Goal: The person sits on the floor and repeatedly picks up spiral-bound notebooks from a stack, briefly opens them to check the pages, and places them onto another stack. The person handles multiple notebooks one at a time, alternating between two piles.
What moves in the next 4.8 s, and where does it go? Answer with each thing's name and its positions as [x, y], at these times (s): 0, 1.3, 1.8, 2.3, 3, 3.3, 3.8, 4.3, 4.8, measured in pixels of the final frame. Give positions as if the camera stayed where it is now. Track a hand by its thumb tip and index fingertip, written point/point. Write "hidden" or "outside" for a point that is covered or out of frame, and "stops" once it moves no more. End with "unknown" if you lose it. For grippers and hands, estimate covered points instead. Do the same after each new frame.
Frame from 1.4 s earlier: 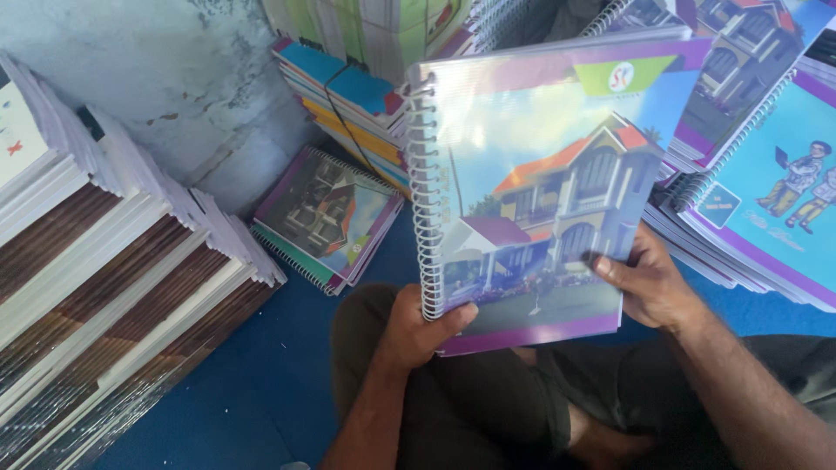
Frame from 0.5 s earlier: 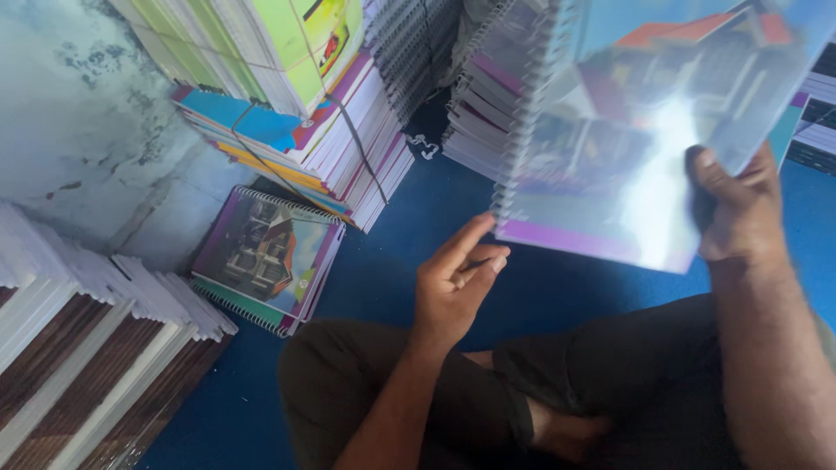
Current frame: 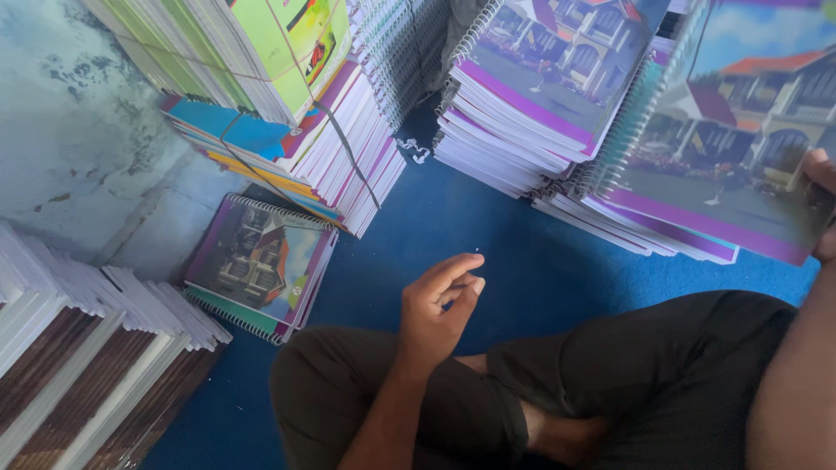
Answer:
purple spiral notebook with house cover: [731, 124] [655, 152] stops
purple spiral notebook with house cover: [257, 258] [257, 258] [252, 262] [258, 261] [272, 276] [275, 271] [276, 267] [284, 288] [344, 236]
left hand: [480, 282]/[480, 256] [285, 291]/[257, 277] [333, 305]/[285, 269] [305, 300]/[304, 285] [327, 320]/[323, 308] [316, 297]/[317, 261] [331, 287]/[352, 251] [337, 274]/[342, 249] [322, 216]/[300, 195]

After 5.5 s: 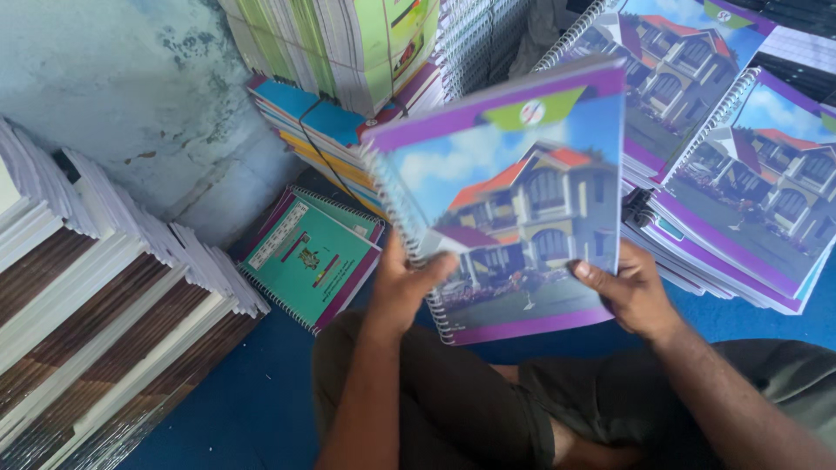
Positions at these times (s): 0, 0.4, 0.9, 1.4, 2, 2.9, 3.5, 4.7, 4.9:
purple spiral notebook with house cover: [509, 211] [628, 138] [801, 111] [827, 164] [783, 170] [740, 182] stops
teal spiral notebook with two cartoon students: [310, 261] [310, 261] [310, 261] [310, 261] [310, 261] [310, 261] [301, 267] [455, 291] [456, 286]
left hand: [449, 260]/[431, 213] [477, 273]/[470, 229] [476, 262]/[480, 244] [474, 260]/[479, 244] [385, 227]/[386, 216] [348, 309]/[323, 281] [331, 310]/[335, 289] [379, 272]/[384, 244] [390, 221]/[375, 197]
right hand: [581, 268]/[570, 250] [641, 223]/[644, 205] [828, 189]/[827, 177] outside/[818, 228] [780, 229]/[825, 234] unknown

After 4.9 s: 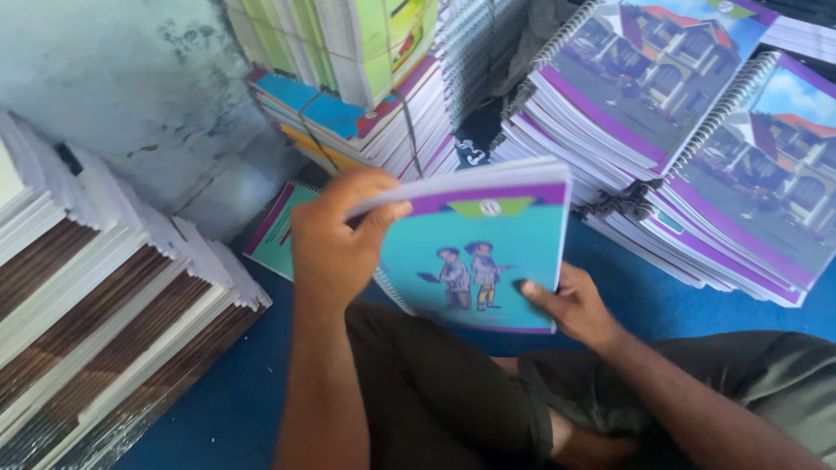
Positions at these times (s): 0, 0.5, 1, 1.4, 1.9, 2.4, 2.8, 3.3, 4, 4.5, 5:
teal spiral notebook with two cartoon students: [468, 257] [530, 195] [541, 178] [734, 107] [796, 148] [787, 151] [710, 162] stops
teal spiral notebook with two cartoon students: [283, 235] [283, 235] [283, 235] [283, 235] [283, 235] [283, 235] [283, 235] [283, 235] [259, 201] [265, 230] [241, 245]
left hand: [400, 202]/[386, 178] [471, 250]/[469, 228] [478, 241]/[469, 216] [467, 242]/[471, 225] [457, 235]/[462, 223] [431, 224]/[434, 212] [340, 217]/[330, 205] [357, 267]/[329, 243] [351, 275]/[347, 235] [372, 307]/[367, 276] [377, 306]/[361, 267]
right hand: [528, 287]/[517, 266] [588, 225]/[578, 222] [580, 237]/[581, 201] [760, 187]/[788, 153] [828, 203]/outside outside [807, 172]/[814, 175] [663, 185]/[677, 161] [640, 193]/[652, 167] [647, 190]/[659, 164] [651, 194]/[658, 169]

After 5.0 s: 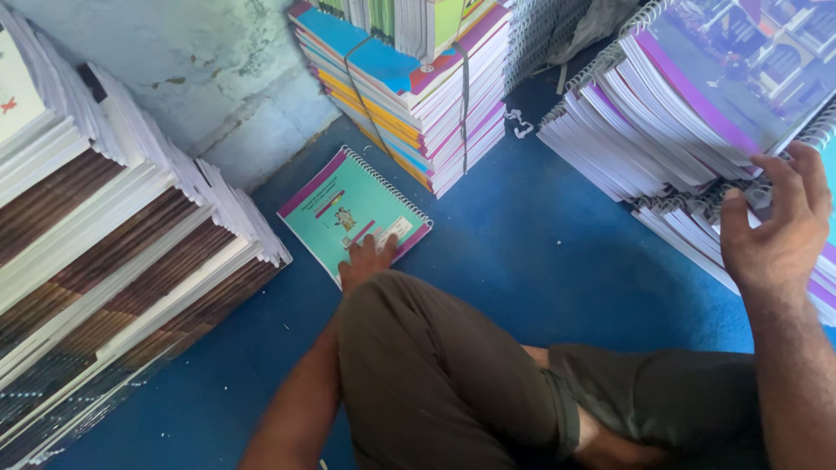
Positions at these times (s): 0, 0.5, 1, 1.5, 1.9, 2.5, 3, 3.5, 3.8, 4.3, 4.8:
teal spiral notebook with two cartoon students: [354, 218] [362, 205] [431, 188] [484, 137] [548, 196] [746, 144] outside outside outside outside outside
purple spiral notebook with house cover: [745, 52] [745, 52] [745, 52] [745, 52] [745, 52] [745, 52] [745, 52] [745, 52] [750, 40] [736, 63] [656, 182]
left hand: [402, 279]/[390, 237] [363, 239]/[367, 218] [359, 201]/[349, 165] [458, 261]/[464, 237] [510, 300]/[518, 280] [508, 293]/[493, 236] [564, 318]/[569, 277] [617, 115]/[587, 73] [639, 27]/[579, 32] [621, 73]/[596, 82] [529, 215]/[522, 214]
right hand: [738, 201]/[756, 175] [740, 204]/[759, 175] [715, 209]/[719, 188] [627, 254]/[623, 203] [622, 275]/[599, 219] [773, 215]/[814, 160] outside outside outside outside [688, 248]/[749, 221]

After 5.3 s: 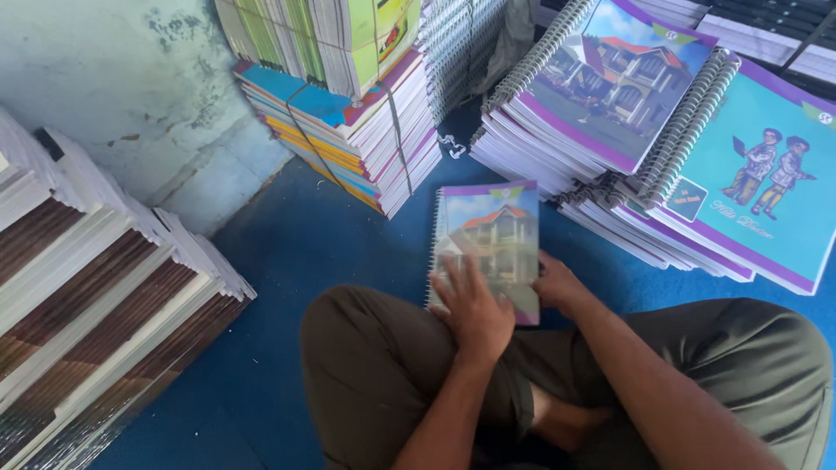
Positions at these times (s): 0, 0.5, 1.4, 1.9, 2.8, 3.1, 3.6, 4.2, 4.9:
purple spiral notebook with house cover: [486, 252] [465, 253] [407, 280] [415, 267] [376, 288] [377, 286] [385, 286] [381, 285] [373, 288]
left hand: [503, 304]/[464, 264] [517, 296]/[500, 288] [335, 326]/[336, 319] [371, 321]/[377, 320] [348, 335]/[294, 331] [323, 326]/[303, 322] [389, 313]/[372, 302] [339, 334]/[291, 332] [332, 316]/[330, 314]
right hand: [527, 282]/[524, 252] [510, 270]/[495, 246] [503, 268]/[503, 247] [478, 245]/[482, 252] [471, 301]/[483, 260] [473, 304]/[483, 260] [477, 273]/[478, 268] [478, 262]/[487, 243] [473, 267]/[479, 243]

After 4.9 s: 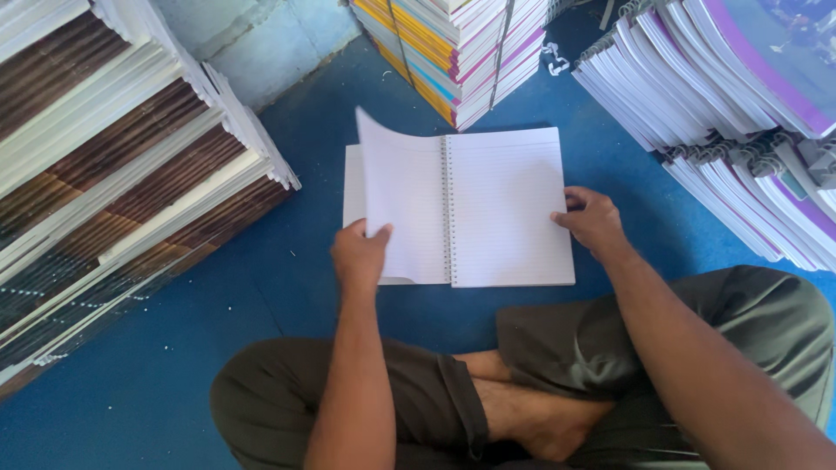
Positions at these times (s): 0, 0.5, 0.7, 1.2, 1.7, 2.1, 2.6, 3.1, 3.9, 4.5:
left hand: [391, 230]/[387, 226] [467, 233]/[447, 220] [403, 244]/[349, 230] [380, 249]/[329, 244] [374, 237]/[363, 230] [537, 252]/[521, 243] [409, 251]/[349, 240] [407, 254]/[358, 231] [425, 233]/[417, 212] [420, 204]/[418, 195]
right hand: [553, 216]/[567, 191] [543, 206]/[549, 191] [555, 217]/[565, 195] [557, 215]/[569, 197] [557, 216]/[573, 194] [561, 191]/[537, 196] [565, 214]/[576, 202] [536, 216]/[548, 193] [550, 200]/[555, 208] [491, 246]/[462, 225]

